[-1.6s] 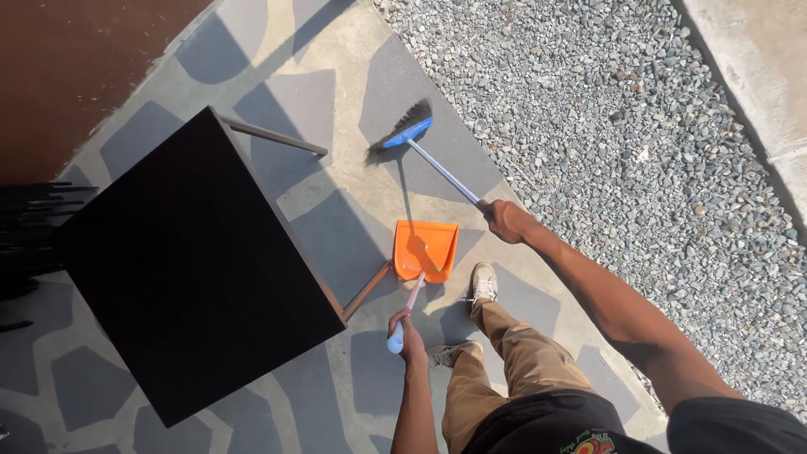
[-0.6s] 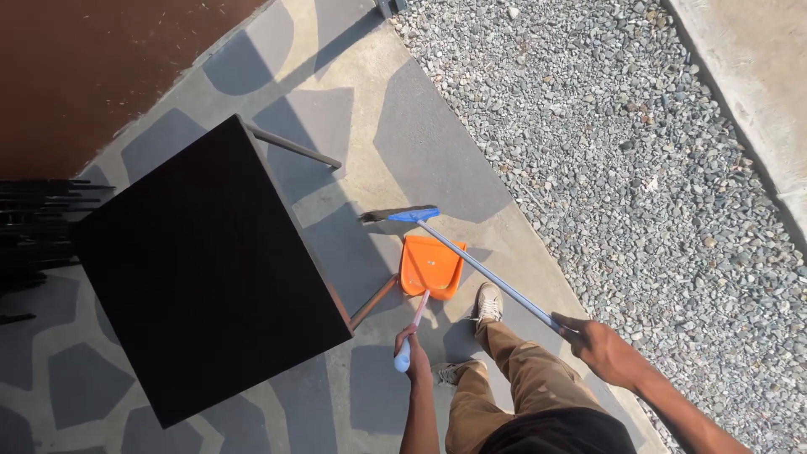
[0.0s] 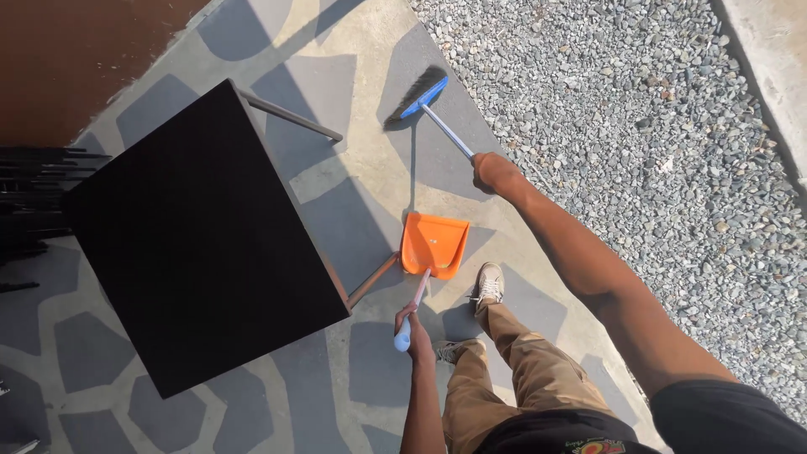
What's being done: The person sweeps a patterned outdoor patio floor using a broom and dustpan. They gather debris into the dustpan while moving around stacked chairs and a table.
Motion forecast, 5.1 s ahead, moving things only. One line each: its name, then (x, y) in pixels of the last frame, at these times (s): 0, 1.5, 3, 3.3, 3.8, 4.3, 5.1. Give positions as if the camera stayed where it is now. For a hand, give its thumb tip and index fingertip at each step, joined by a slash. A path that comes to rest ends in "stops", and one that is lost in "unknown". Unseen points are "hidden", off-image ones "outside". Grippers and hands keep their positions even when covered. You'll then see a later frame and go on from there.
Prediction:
blue broom with black bristles: (424, 101) (427, 225) (476, 281) (403, 355) (356, 278) (306, 196) (306, 176)
orange long-handled dustpan: (434, 246) (425, 258) (427, 314) (423, 354) (416, 349) (386, 288) (393, 261)
left hand: (412, 314)/(417, 310) (415, 314)/(420, 310) (414, 367)/(416, 368) (414, 385)/(418, 388) (413, 402)/(415, 403) (404, 352)/(408, 354) (420, 322)/(421, 324)
right hand: (480, 183)/(475, 176) (591, 342)/(574, 323) (590, 401)/(583, 376) (589, 439)/(573, 412) (506, 346)/(490, 322) (415, 241)/(408, 226) (434, 196)/(432, 189)

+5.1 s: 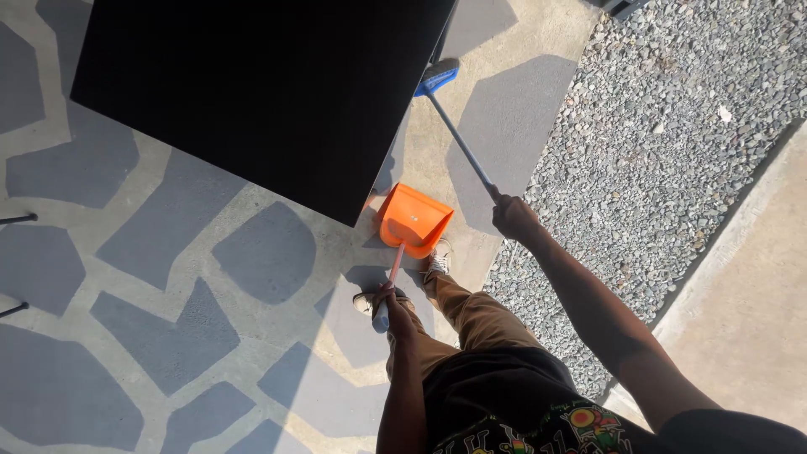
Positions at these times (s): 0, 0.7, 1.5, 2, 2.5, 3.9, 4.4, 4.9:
blue broom with black bristles: (431, 86) (434, 155) (408, 223) (433, 193) (357, 318) (232, 203) (177, 242) (120, 204)
orange long-handled dustpan: (414, 221) (395, 238) (385, 262) (362, 299) (351, 330) (175, 290) (136, 279) (107, 283)
left hand: (388, 283)/(382, 282) (394, 298)/(399, 301) (362, 341)/(366, 345) (346, 358)/(347, 360) (333, 386)/(333, 387) (145, 350)/(142, 351) (143, 303)/(143, 303) (83, 301)/(82, 301)
right hand: (497, 218)/(496, 208) (538, 281)/(536, 263) (554, 330)/(542, 306) (501, 304)/(500, 303) (512, 414)/(503, 385) (344, 307)/(344, 304) (233, 340)/(248, 326) (189, 358)/(215, 339)

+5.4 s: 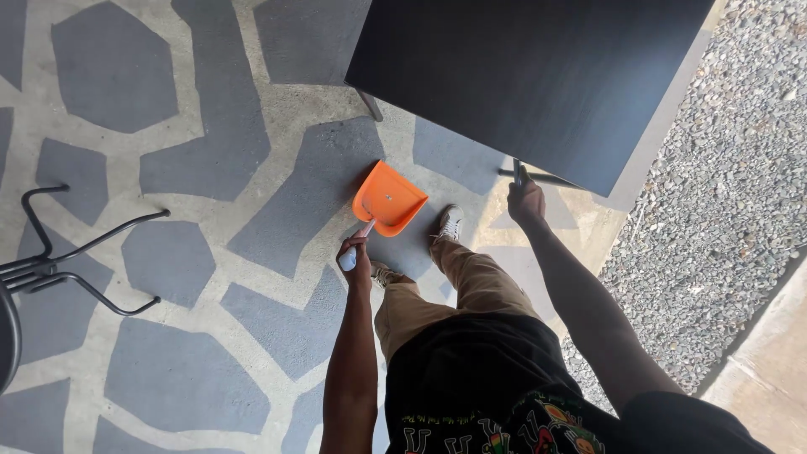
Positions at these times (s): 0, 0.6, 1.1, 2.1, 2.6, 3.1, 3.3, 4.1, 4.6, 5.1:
blue broom with black bristles: (517, 169) (494, 188) (478, 176) (400, 194) (407, 196) (309, 275) (296, 265) (263, 308) (236, 219) (236, 203)
orange long-handled dustpan: (388, 201) (399, 186) (398, 197) (372, 225) (338, 265) (304, 283) (299, 288) (257, 323) (239, 289) (211, 240)
left hand: (362, 240)/(367, 241) (366, 238)/(371, 240) (374, 249)/(378, 248) (369, 254)/(374, 252) (320, 299)/(326, 300) (307, 301)/(312, 302) (287, 316)/(291, 317) (253, 345)/(254, 344) (230, 339)/(229, 339) (203, 283)/(201, 281)
right hand: (513, 186)/(522, 173) (529, 268)/(526, 246) (493, 228)/(490, 205) (497, 286)/(490, 285) (483, 324)/(486, 304) (452, 363)/(454, 343) (448, 378)/(453, 354) (384, 366)/(388, 349) (371, 322)/(369, 300) (336, 263)/(343, 248)

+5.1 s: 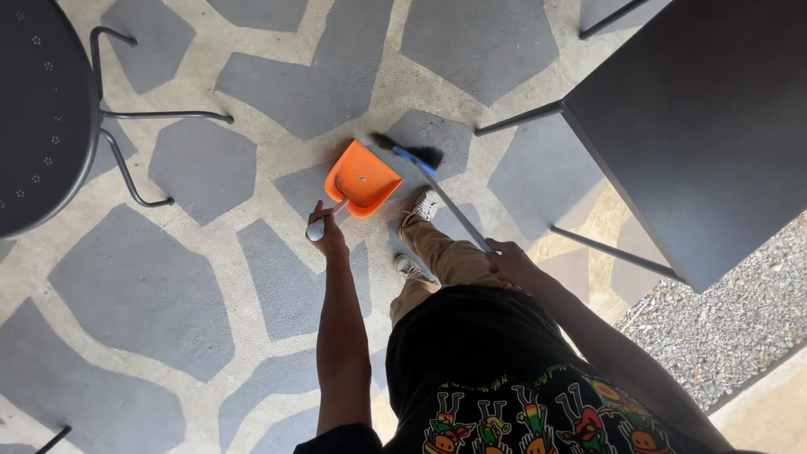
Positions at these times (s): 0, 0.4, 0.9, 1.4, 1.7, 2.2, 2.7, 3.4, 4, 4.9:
blue broom with black bristles: (414, 159) (449, 116) (571, 185) (498, 164) (392, 23) (466, 115) (411, 83) (430, 70) outside (520, 38)
orange long-handled dustpan: (362, 180) (403, 124) (434, 71) (388, 24) (374, 17) (362, 14) outside outside outside outside
left hand: (331, 217)/(334, 213) (334, 169)/(336, 169) (343, 59)/(354, 53) outside outside outside outside outside outside outside
right hand: (491, 257)/(491, 246) (595, 303)/(581, 271) (579, 304)/(573, 292) (420, 163)/(425, 163) (344, 143)/(355, 145) (363, 223)/(376, 230) (355, 178)/(348, 177) (371, 169)/(381, 175) (300, 53)/(311, 55) (415, 99)/(423, 103)

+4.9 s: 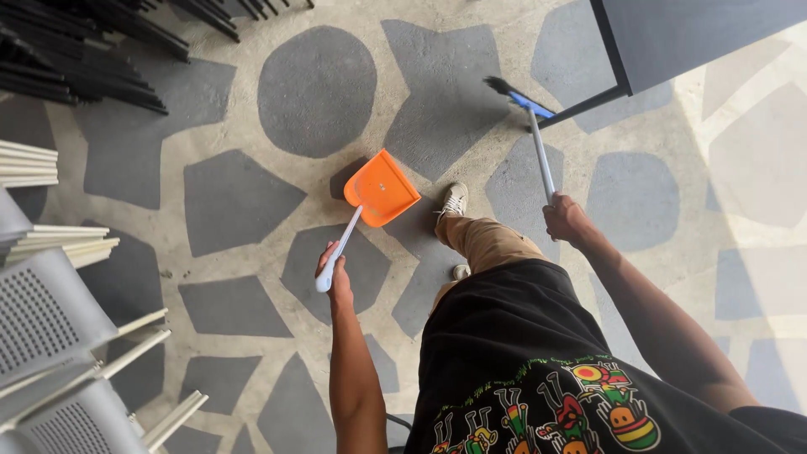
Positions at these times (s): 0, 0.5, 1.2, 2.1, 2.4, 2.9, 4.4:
blue broom with black bristles: (530, 107) (418, 105) (375, 34) (156, 132) (227, 60) (269, 137) (107, 144)
orange long-handled dustpan: (381, 189) (384, 157) (301, 151) (225, 156) (215, 157) (194, 177) (174, 191)
left hand: (343, 257)/(336, 243) (346, 194)/(342, 181) (253, 206)/(250, 200) (204, 193)/(202, 194) (186, 215)/(183, 217) (181, 208)/(175, 209) (159, 217)/(152, 216)
right hand: (551, 225)/(552, 215) (494, 205)/(489, 202) (412, 163)/(421, 152) (287, 198)/(289, 189) (332, 163)/(338, 149) (325, 207)/(328, 208) (221, 187)/(232, 176)

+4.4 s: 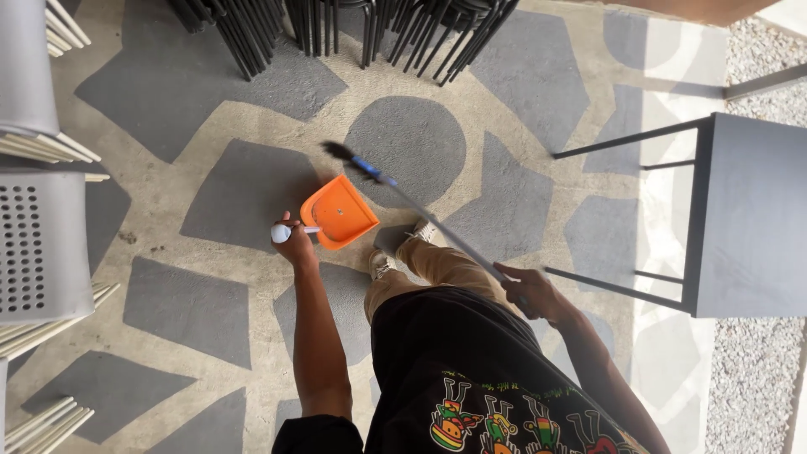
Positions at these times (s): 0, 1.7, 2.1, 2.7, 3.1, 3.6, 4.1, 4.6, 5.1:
blue broom with black bristles: (369, 169) (479, 72) (370, 120) (304, 63) (282, 23) (329, 62) (346, 57) (419, 42) (359, 104)
orange long-handled dustpan: (338, 213) (327, 119) (307, 130) (273, 141) (263, 124) (284, 105) (293, 109) (281, 110) (278, 120)
left hand: (303, 228)/(302, 226) (294, 153)/(293, 156) (286, 157)/(285, 156) (247, 172)/(246, 173) (260, 157)/(262, 158) (268, 150)/(270, 156) (270, 147)/(272, 151) (247, 143)/(244, 146) (260, 153)/(256, 146)
right hand: (504, 283)/(494, 268) (518, 168)/(510, 168) (430, 215)/(425, 212) (394, 188)/(393, 175) (374, 138)/(369, 121) (422, 170)/(413, 154) (408, 161)/(401, 156) (453, 151)/(447, 150) (405, 198)/(403, 198)

